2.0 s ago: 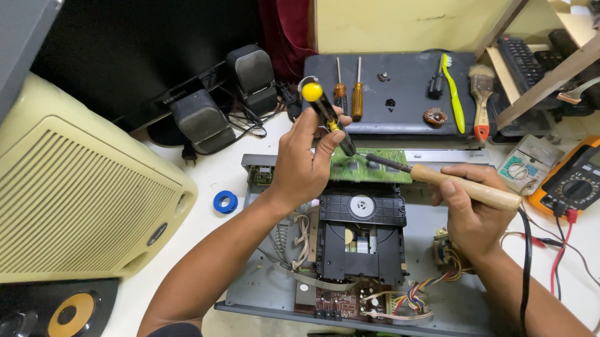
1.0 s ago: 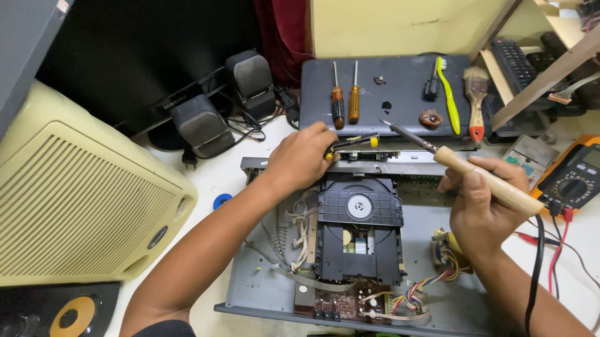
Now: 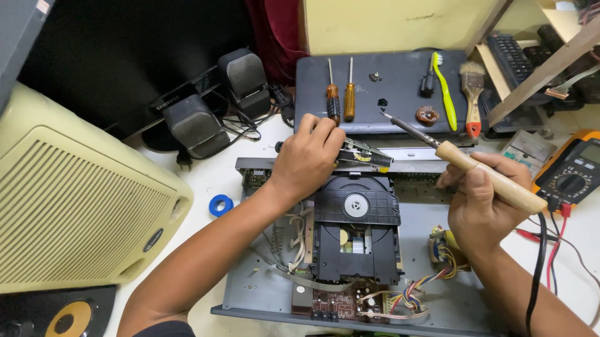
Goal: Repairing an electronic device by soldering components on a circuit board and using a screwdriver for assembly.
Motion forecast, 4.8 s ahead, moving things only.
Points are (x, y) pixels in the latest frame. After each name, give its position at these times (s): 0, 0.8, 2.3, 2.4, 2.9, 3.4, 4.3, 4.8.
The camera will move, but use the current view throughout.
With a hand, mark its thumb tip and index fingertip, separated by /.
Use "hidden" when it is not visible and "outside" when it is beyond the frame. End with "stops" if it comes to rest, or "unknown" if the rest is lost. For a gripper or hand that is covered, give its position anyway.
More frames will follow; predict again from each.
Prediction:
black and yellow desoldering pump: (339, 155) (325, 239) (311, 180) (309, 178) (318, 177) (309, 179) (302, 179) (249, 159)
green circuit board: (361, 150) (354, 198) (355, 168) (353, 168) (357, 164) (354, 169) (361, 170) (360, 169)
left hand: (325, 133)/(332, 141) (326, 212)/(320, 215) (334, 191)/(331, 148) (327, 185)/(330, 150) (330, 183)/(334, 143) (329, 196)/(325, 146) (324, 187)/(324, 147) (265, 165)/(262, 135)

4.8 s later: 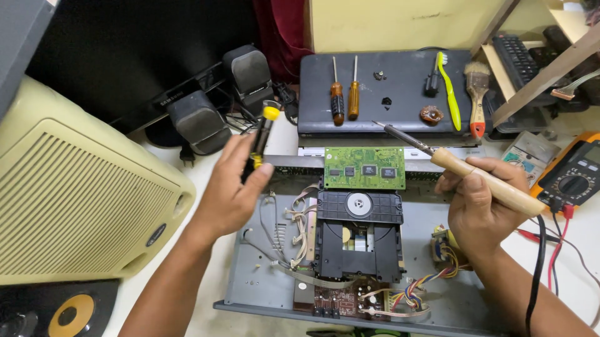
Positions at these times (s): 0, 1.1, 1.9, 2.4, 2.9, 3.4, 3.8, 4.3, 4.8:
wooden-handled soldering iron: (457, 166) (449, 167) (434, 176) (430, 174) (429, 175) (431, 175) stops
black and yellow desoldering pump: (256, 155) (206, 184) (195, 210) stops
blue solder wire spool: hidden (228, 202) (305, 152) (320, 140) (317, 151) (306, 164) (315, 156) (310, 154) (310, 144)
left hand: (271, 162)/(268, 132) (232, 212)/(232, 184) (319, 155)/(316, 147) (335, 159)/(330, 150) (327, 155)/(325, 139) (324, 164)/(308, 152) (333, 164)/(321, 145) (317, 168)/(316, 142) (316, 150)/(319, 143)
right hand: (474, 176)/(478, 164) (467, 174)/(468, 164) (446, 177)/(444, 170) (442, 178)/(441, 169) (442, 179)/(442, 171) (446, 178)/(447, 169) stops

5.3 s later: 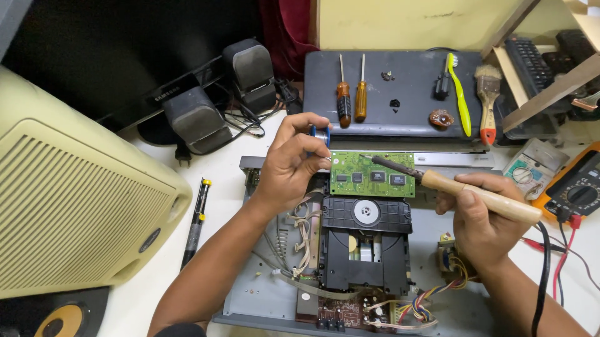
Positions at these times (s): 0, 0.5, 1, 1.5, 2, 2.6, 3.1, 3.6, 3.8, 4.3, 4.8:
left hand: (330, 158)/(329, 156) (327, 154)/(335, 157) (323, 153)/(332, 131) (326, 151)/(334, 155) (326, 151)/(333, 157) (332, 158)/(336, 154) (339, 159)/(350, 149) (345, 155)/(355, 153) stops

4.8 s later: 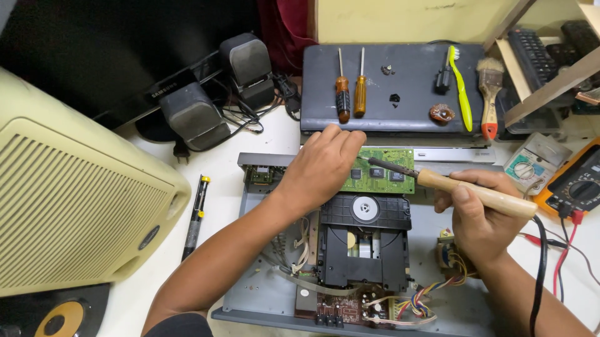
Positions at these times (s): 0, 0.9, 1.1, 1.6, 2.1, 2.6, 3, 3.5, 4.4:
wooden-handled soldering iron: (445, 183) (450, 185) (448, 185) (445, 184) (453, 186) (466, 182) (518, 174) (568, 192) (567, 235)
blue solder wire spool: hidden hidden hidden hidden hidden (272, 175) (264, 266) (417, 318) (445, 316)
left hand: (345, 150)/(356, 148) (344, 150)/(354, 150) (345, 150)/(355, 149) (344, 150)/(355, 151) (343, 149)/(361, 141) (291, 170)/(292, 157) (252, 257)/(270, 247) outside/(424, 284) outside/(448, 280)
right hand: (460, 185)/(456, 178) (466, 186)/(463, 179) (464, 187)/(462, 179) (461, 187)/(456, 180) (470, 189)/(466, 181) (484, 186)/(482, 177) (544, 192)/(537, 164) (527, 263)/(526, 244) (497, 312)/(551, 292)

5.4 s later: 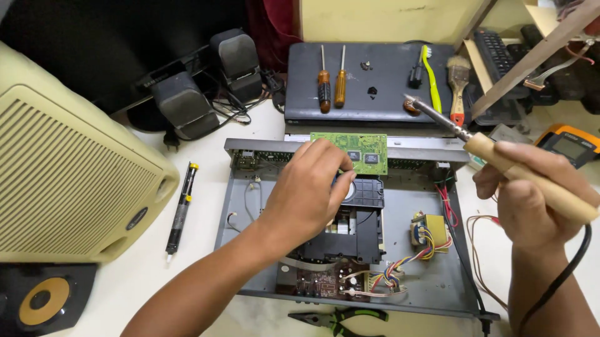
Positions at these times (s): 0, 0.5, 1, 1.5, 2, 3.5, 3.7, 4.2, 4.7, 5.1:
wooden-handled soldering iron: (492, 153) (476, 179) (470, 185) (484, 187) (479, 198) (468, 198) stops
left hand: (351, 174)/(345, 172) (359, 177)/(353, 176) (355, 177)/(352, 182) (360, 174)/(355, 179) (362, 169)/(356, 180) (360, 171)/(357, 181) stops
right hand: (519, 187)/(506, 145) (492, 178)/(481, 169) (482, 182)/(474, 174) (502, 188)/(492, 179) (498, 200)/(489, 192) (484, 199)/(477, 192) stops

